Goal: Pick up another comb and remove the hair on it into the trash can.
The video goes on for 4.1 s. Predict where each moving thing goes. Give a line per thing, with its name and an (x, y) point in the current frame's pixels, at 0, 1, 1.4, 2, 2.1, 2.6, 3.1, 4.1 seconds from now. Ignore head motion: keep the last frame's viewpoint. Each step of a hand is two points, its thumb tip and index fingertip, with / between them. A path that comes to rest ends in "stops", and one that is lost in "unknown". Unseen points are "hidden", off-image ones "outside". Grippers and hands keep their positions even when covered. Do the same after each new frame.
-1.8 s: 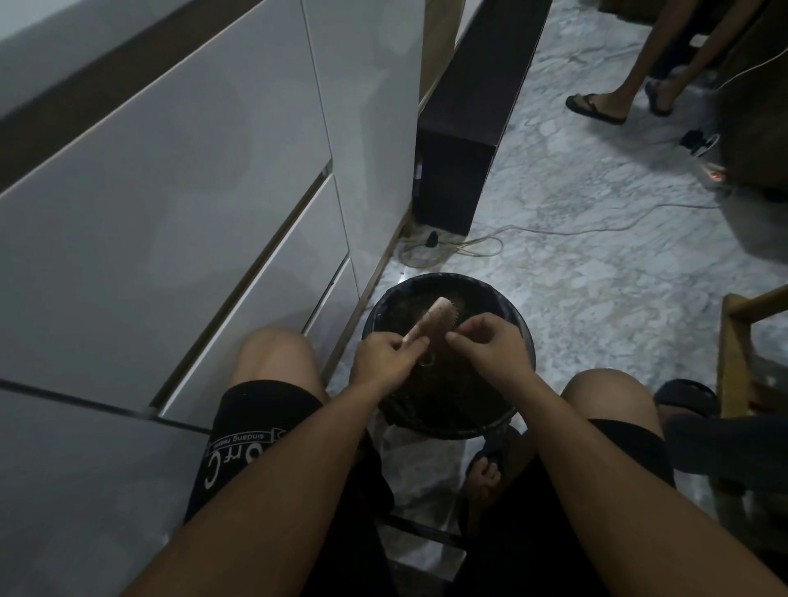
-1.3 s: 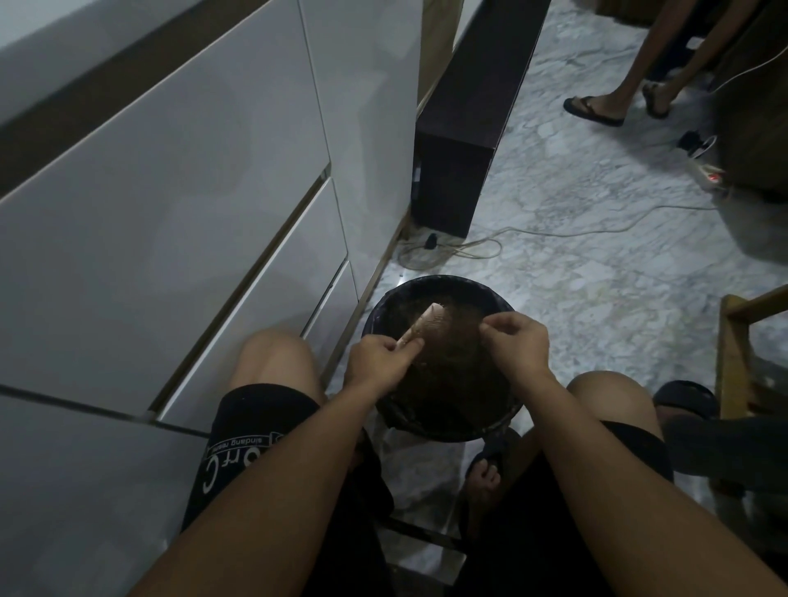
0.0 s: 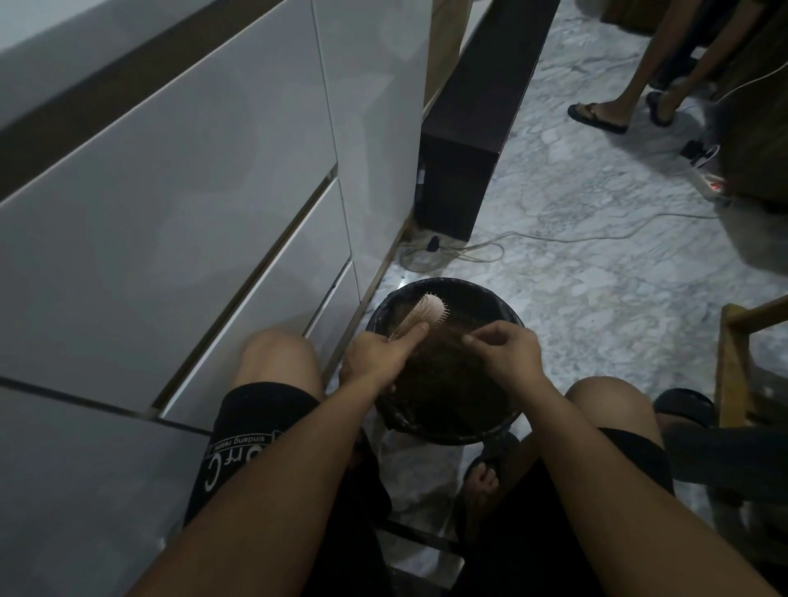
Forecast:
pink hairbrush: (408, 325) (393, 311) (413, 321) (412, 329) (408, 326) stops
left hand: (425, 323)/(405, 362) (408, 305)/(391, 341) (430, 321)/(409, 353) (431, 329)/(398, 358) (426, 326)/(394, 356) (423, 324)/(393, 354) (428, 327)/(397, 358) (423, 320)/(398, 359)
right hand: (464, 336)/(467, 338) (477, 330)/(464, 341) (444, 359)/(459, 305) (496, 343)/(478, 345) (499, 341)/(481, 340) (477, 345)/(478, 316) (453, 343)/(454, 344) (455, 343)/(461, 350)

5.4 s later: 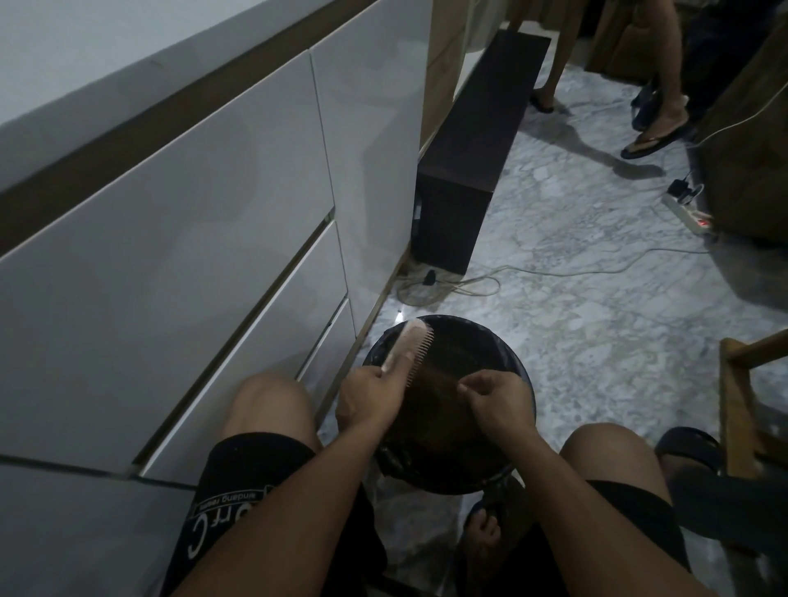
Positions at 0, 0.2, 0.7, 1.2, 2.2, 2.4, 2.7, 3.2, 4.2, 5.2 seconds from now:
pink hairbrush: (399, 359) (378, 338) (408, 362) (421, 370) (422, 392) (424, 392) (422, 388) (429, 392) (418, 375) (417, 371)
left hand: (408, 346)/(395, 392) (392, 324)/(386, 374) (411, 346)/(413, 385) (418, 361)/(422, 391) (432, 395)/(420, 414) (432, 393)/(418, 416) (428, 386)/(424, 412) (424, 409)/(428, 400) (414, 379)/(419, 369) (408, 376)/(408, 359)
right hand: (461, 386)/(455, 385) (482, 382)/(477, 381) (498, 394)/(491, 372) (444, 386)/(433, 381) (450, 386)/(434, 363) (465, 376)/(454, 374) (468, 379)/(461, 365) (465, 378)/(457, 370) (487, 406)/(481, 391) (487, 372)/(474, 376)

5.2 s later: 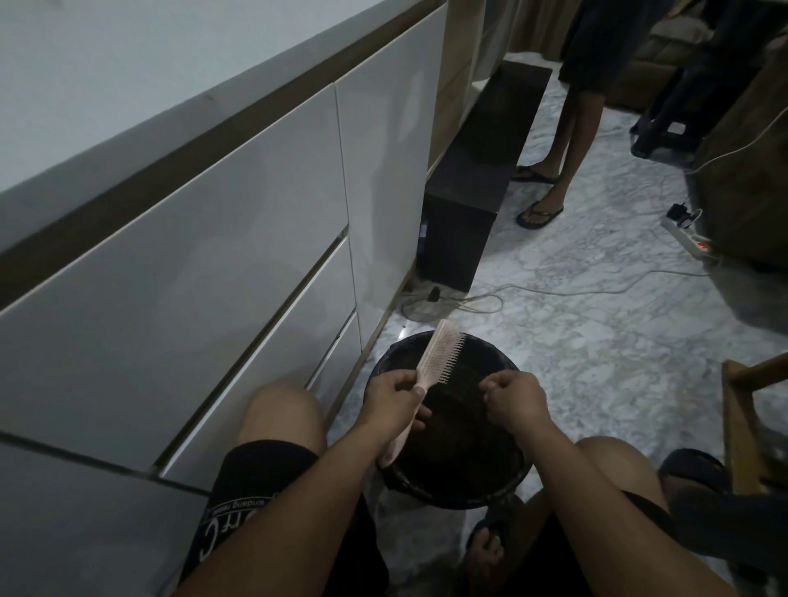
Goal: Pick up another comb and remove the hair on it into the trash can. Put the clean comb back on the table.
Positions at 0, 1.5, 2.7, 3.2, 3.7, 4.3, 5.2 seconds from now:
pink hairbrush: (424, 383) (424, 367) (430, 311) (449, 178) outside outside outside
left hand: (415, 388)/(415, 371) (428, 378)/(431, 365) (443, 324)/(431, 314) (451, 134)/(411, 69) outside outside outside
right hand: (492, 386)/(480, 389) (455, 368)/(455, 356) (445, 358)/(439, 339) (483, 219)/(466, 204) outside outside outside

